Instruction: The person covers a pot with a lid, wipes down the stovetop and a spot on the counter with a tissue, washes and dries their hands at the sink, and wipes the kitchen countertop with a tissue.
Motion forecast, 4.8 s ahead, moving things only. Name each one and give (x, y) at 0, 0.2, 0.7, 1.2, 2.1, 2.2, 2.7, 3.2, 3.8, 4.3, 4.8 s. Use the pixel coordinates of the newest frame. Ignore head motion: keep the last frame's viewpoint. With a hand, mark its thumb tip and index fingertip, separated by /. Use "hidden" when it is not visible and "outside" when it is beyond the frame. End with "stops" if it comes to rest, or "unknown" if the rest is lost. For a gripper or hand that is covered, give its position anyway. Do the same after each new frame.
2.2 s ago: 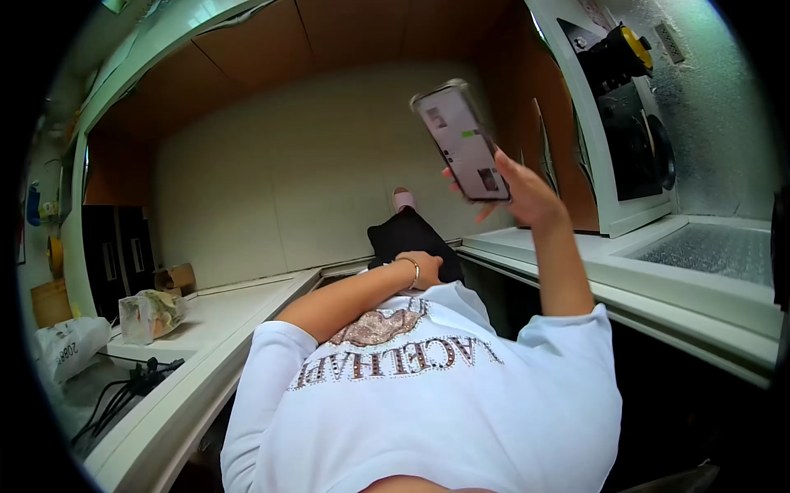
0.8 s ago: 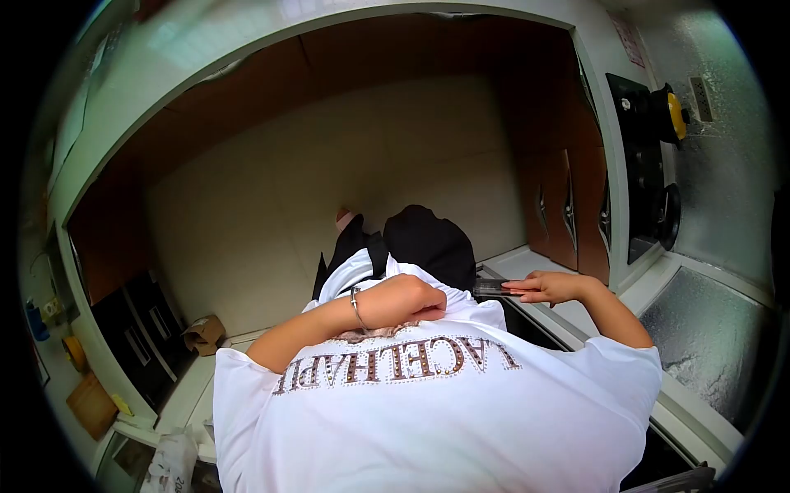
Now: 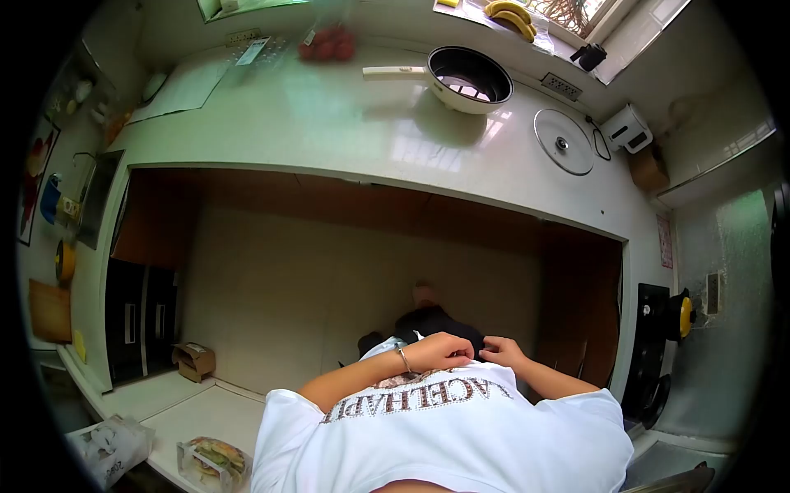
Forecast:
cream pot with long handle and dark interior: (469, 80) (469, 80) (469, 80) (469, 80) (503, 86) (501, 85) (488, 82) (496, 81) stops
left hand: (469, 362)/(470, 359) (495, 312)/(496, 308) (520, 196)/(521, 189) (411, 83)/(409, 70) (449, 77)/(450, 69) (447, 76)/(448, 68) (430, 72)/(432, 64) (427, 81)/(443, 55) (559, 223)/(569, 219) (508, 242)/(504, 240) (466, 189)/(466, 187)
right hand: (480, 354)/(483, 346) (486, 321)/(487, 313) (536, 259)/(535, 258) (527, 240)/(528, 240) (503, 252)/(504, 253) (504, 253)/(504, 254) (503, 263)/(503, 265) (512, 290)/(513, 291) (559, 349)/(557, 358) (577, 251)/(574, 249) (574, 178)/(566, 180)

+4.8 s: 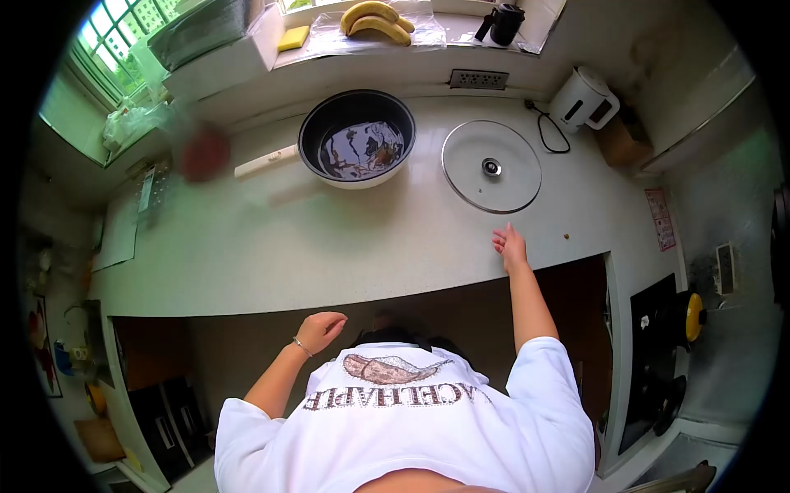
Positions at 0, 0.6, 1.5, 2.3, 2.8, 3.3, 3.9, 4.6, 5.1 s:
glass pot lid: (491, 166) (486, 130) (479, 140) (481, 159) (326, 143) (362, 101) (359, 129) stops
left hand: (344, 322)/(346, 317) (353, 321)/(353, 316) (397, 331)/(396, 325) (405, 219)/(412, 213) (302, 135)/(327, 141) (352, 78)/(340, 89) (370, 111)/(356, 108) (371, 115)/(358, 108) (415, 243)/(432, 223)
right hand: (509, 222)/(501, 226) (499, 168)/(491, 171) (510, 172)/(508, 168) (557, 179)/(543, 170) (428, 151)/(406, 153) (506, 224)/(492, 217) (523, 250)/(509, 243) (518, 252)/(506, 245) (483, 269)/(484, 277)

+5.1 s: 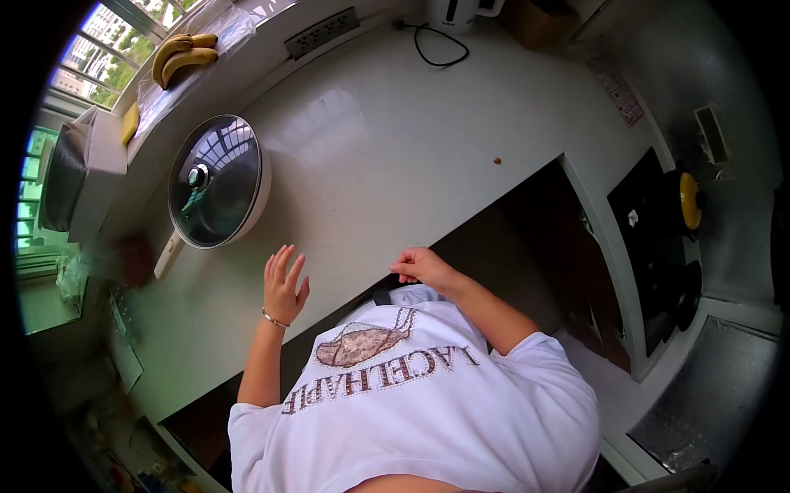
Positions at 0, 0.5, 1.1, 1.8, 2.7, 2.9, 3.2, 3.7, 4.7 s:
crumpled white tissue: (633, 218) (633, 218) (633, 218) (636, 218) (632, 227) (642, 229) (646, 231) (652, 240) (650, 318)
left hand: (305, 278)/(306, 255) (322, 365)/(320, 358) (428, 314)/(428, 331) (633, 250)/(621, 251) (621, 231)/(615, 226) (652, 221)/(651, 216) (658, 222)/(659, 219) (669, 235)/(669, 229) (635, 266)/(633, 270)
right hand: (392, 266)/(398, 272) (324, 291)/(329, 298) (531, 289)/(533, 278) (645, 239)/(646, 232) (646, 231)/(645, 224) (657, 231)/(655, 224) (662, 235)/(659, 230) (667, 244)/(666, 238) (653, 321)/(655, 320)

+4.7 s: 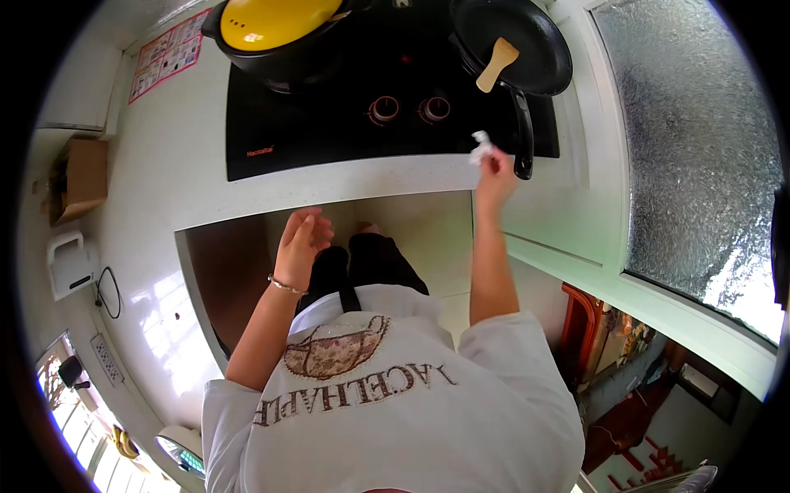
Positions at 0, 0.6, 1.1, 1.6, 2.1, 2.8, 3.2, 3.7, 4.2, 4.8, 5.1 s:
crumpled white tissue: (481, 148) (404, 122) (415, 127) (470, 124) (471, 97) (428, 123) (355, 62) (324, 72) (274, 110) (201, 172) (241, 127)
left hand: (309, 217)/(321, 213) (311, 238)/(320, 233) (315, 235)/(323, 230) (309, 240)/(317, 235) (311, 253)/(320, 248) (306, 249)/(314, 244) (291, 234)/(300, 225) (263, 170)/(258, 152) (251, 174)/(251, 160) (226, 187)/(222, 172) (225, 194)/(221, 178)
right hand: (485, 155)/(487, 149) (411, 137)/(407, 122) (425, 139)/(425, 129) (486, 140)/(489, 132) (494, 106)/(493, 96) (463, 146)/(459, 134) (403, 78)/(398, 67) (352, 84)/(355, 86) (312, 124)/(306, 115) (252, 171)/(243, 164) (295, 122)/(288, 115)

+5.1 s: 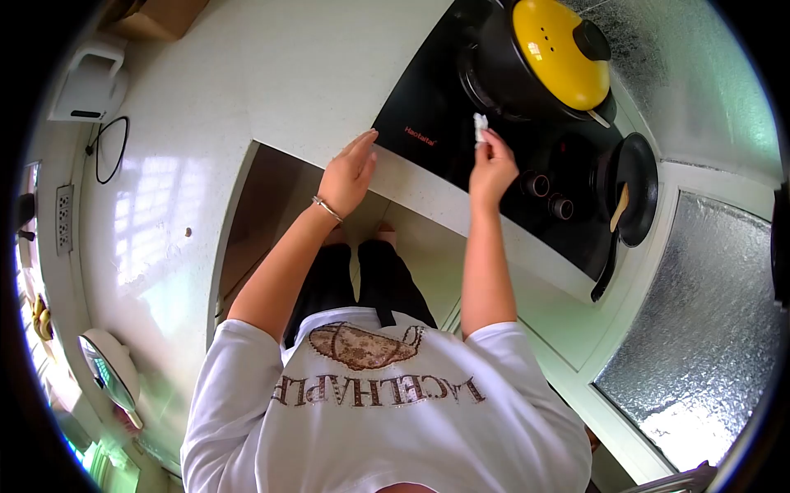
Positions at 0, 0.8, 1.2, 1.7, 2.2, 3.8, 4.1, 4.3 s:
crumpled white tissue: (480, 127) (377, 130) (335, 108) (244, 167) (174, 238) (176, 229) stops
left hand: (373, 155)/(376, 133) (323, 174)/(325, 152) (286, 203)/(287, 178) (241, 252)/(236, 230) (228, 311)/(217, 299) (226, 315)/(215, 304) (212, 312)/(200, 302) (182, 306)/(169, 295)
right hand: (478, 141)/(478, 131) (396, 148)/(386, 130) (350, 119)/(340, 103) (253, 165)/(244, 159) (180, 232)/(171, 233) (176, 230)/(170, 218) stops

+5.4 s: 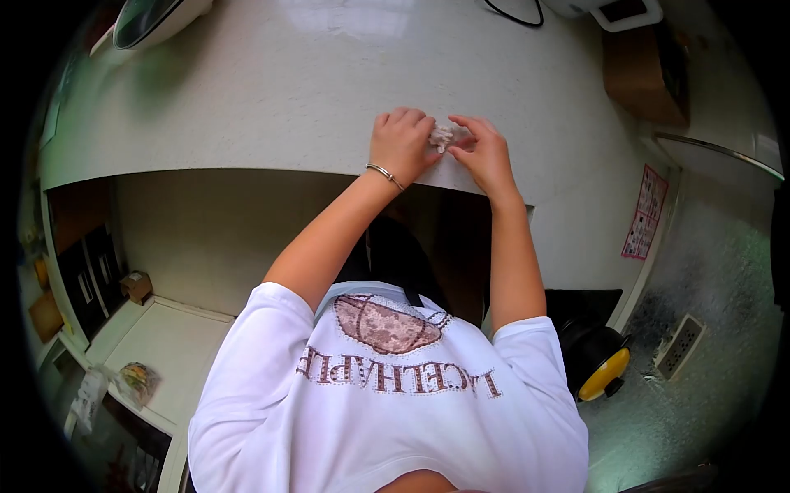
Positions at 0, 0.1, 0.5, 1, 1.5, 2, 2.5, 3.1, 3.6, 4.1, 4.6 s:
crumpled white tissue: (442, 137) (442, 136) (443, 136) (442, 138) (450, 115) (420, 98) (372, 57) (529, 82) (322, 108) (216, 196) (109, 343)
left hand: (437, 151)/(433, 128) (437, 150)/(434, 131) (433, 148)/(433, 131) (413, 174)/(408, 137) (361, 251)/(356, 221) (336, 243)/(329, 211) (297, 215)/(291, 181) (305, 210)/(304, 177) (286, 174)/(306, 167) (233, 199)/(249, 187) (146, 357)/(140, 340)
right hand: (454, 148)/(455, 121) (457, 148)/(454, 121) (449, 146)/(446, 128) (448, 147)/(441, 134) (447, 120)/(448, 110) (422, 104)/(422, 93) (374, 61)/(376, 53) (530, 77)/(532, 75) (320, 116)/(324, 106) (215, 186)/(212, 187) (105, 340)/(105, 340)

